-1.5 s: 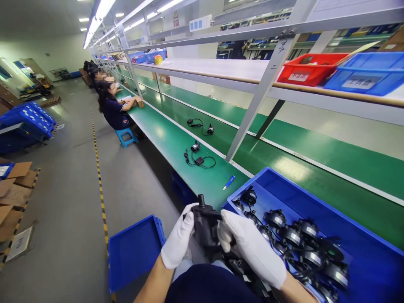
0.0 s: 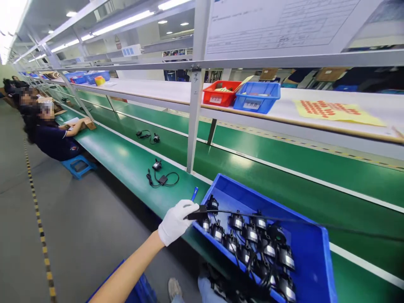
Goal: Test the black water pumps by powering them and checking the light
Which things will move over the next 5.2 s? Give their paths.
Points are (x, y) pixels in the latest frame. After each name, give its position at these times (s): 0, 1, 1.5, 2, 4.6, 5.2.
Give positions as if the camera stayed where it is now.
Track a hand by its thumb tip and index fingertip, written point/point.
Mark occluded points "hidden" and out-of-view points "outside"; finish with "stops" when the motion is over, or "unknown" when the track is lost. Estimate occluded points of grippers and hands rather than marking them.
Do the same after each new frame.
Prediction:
black water pump with cable: (198, 213) (246, 170) (235, 167) stops
black water pump with cable: (212, 205) (212, 205) (214, 204) (219, 198) outside outside
left hand: (194, 219)/(199, 210) (221, 169)/(219, 166) (216, 185)/(218, 184) (212, 193)/(212, 191) outside/(150, 281) outside/(113, 287)

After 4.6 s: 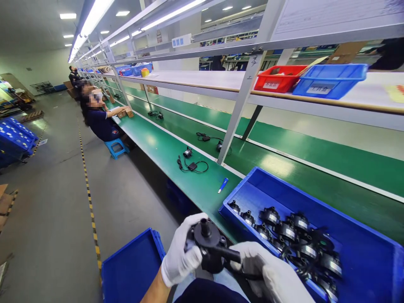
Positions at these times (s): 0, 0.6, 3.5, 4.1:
black water pump with cable: (210, 244) (220, 242) (346, 142) (298, 169)
left hand: (200, 249)/(203, 219) (206, 295)/(181, 210) (286, 157)/(280, 154) (298, 189)/(293, 190)

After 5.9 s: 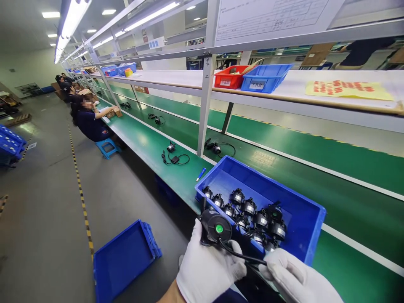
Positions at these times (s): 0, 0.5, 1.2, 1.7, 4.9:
black water pump with cable: (216, 229) (218, 243) (228, 239) (225, 235) outside
left hand: (200, 217)/(224, 228) (201, 220)/(229, 231) (242, 271)/(204, 204) (240, 270)/(201, 204) (245, 159)/(243, 161)

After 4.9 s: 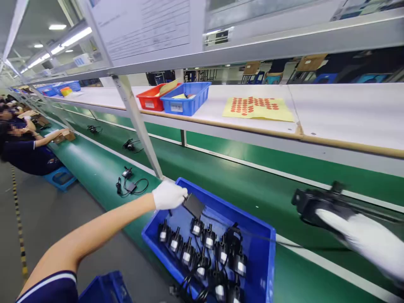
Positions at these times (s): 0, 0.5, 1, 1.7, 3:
black water pump with cable: (319, 209) (242, 166) outside stops
black water pump with cable: (187, 252) (187, 252) (187, 252) (187, 254) outside
left hand: (183, 197)/(182, 198) (214, 172)/(212, 168) (203, 178)/(204, 178) (179, 243)/(183, 246) outside

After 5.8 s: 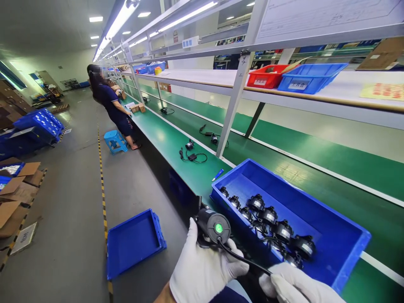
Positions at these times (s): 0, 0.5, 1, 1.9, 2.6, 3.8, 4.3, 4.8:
black water pump with cable: (213, 227) (208, 231) (224, 245) (235, 248) (218, 242) (240, 225) (370, 175) (301, 176)
left hand: (196, 216)/(225, 232) (209, 214)/(230, 234) (207, 222)/(218, 217) (240, 279)/(210, 210) (206, 230)/(211, 220) (235, 200)/(244, 236) (309, 121)/(307, 126) (301, 152)/(294, 150)

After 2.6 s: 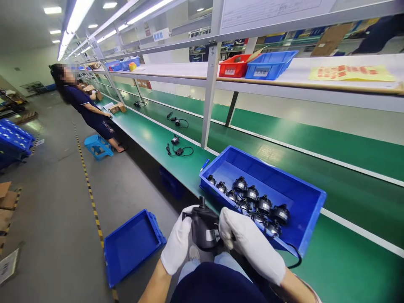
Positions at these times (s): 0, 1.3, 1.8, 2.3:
black water pump with cable: (205, 227) (226, 208) (323, 146) (274, 155)
left hand: (193, 218)/(198, 209) (219, 187)/(231, 217) (273, 106)/(273, 110) (272, 134)/(266, 133)

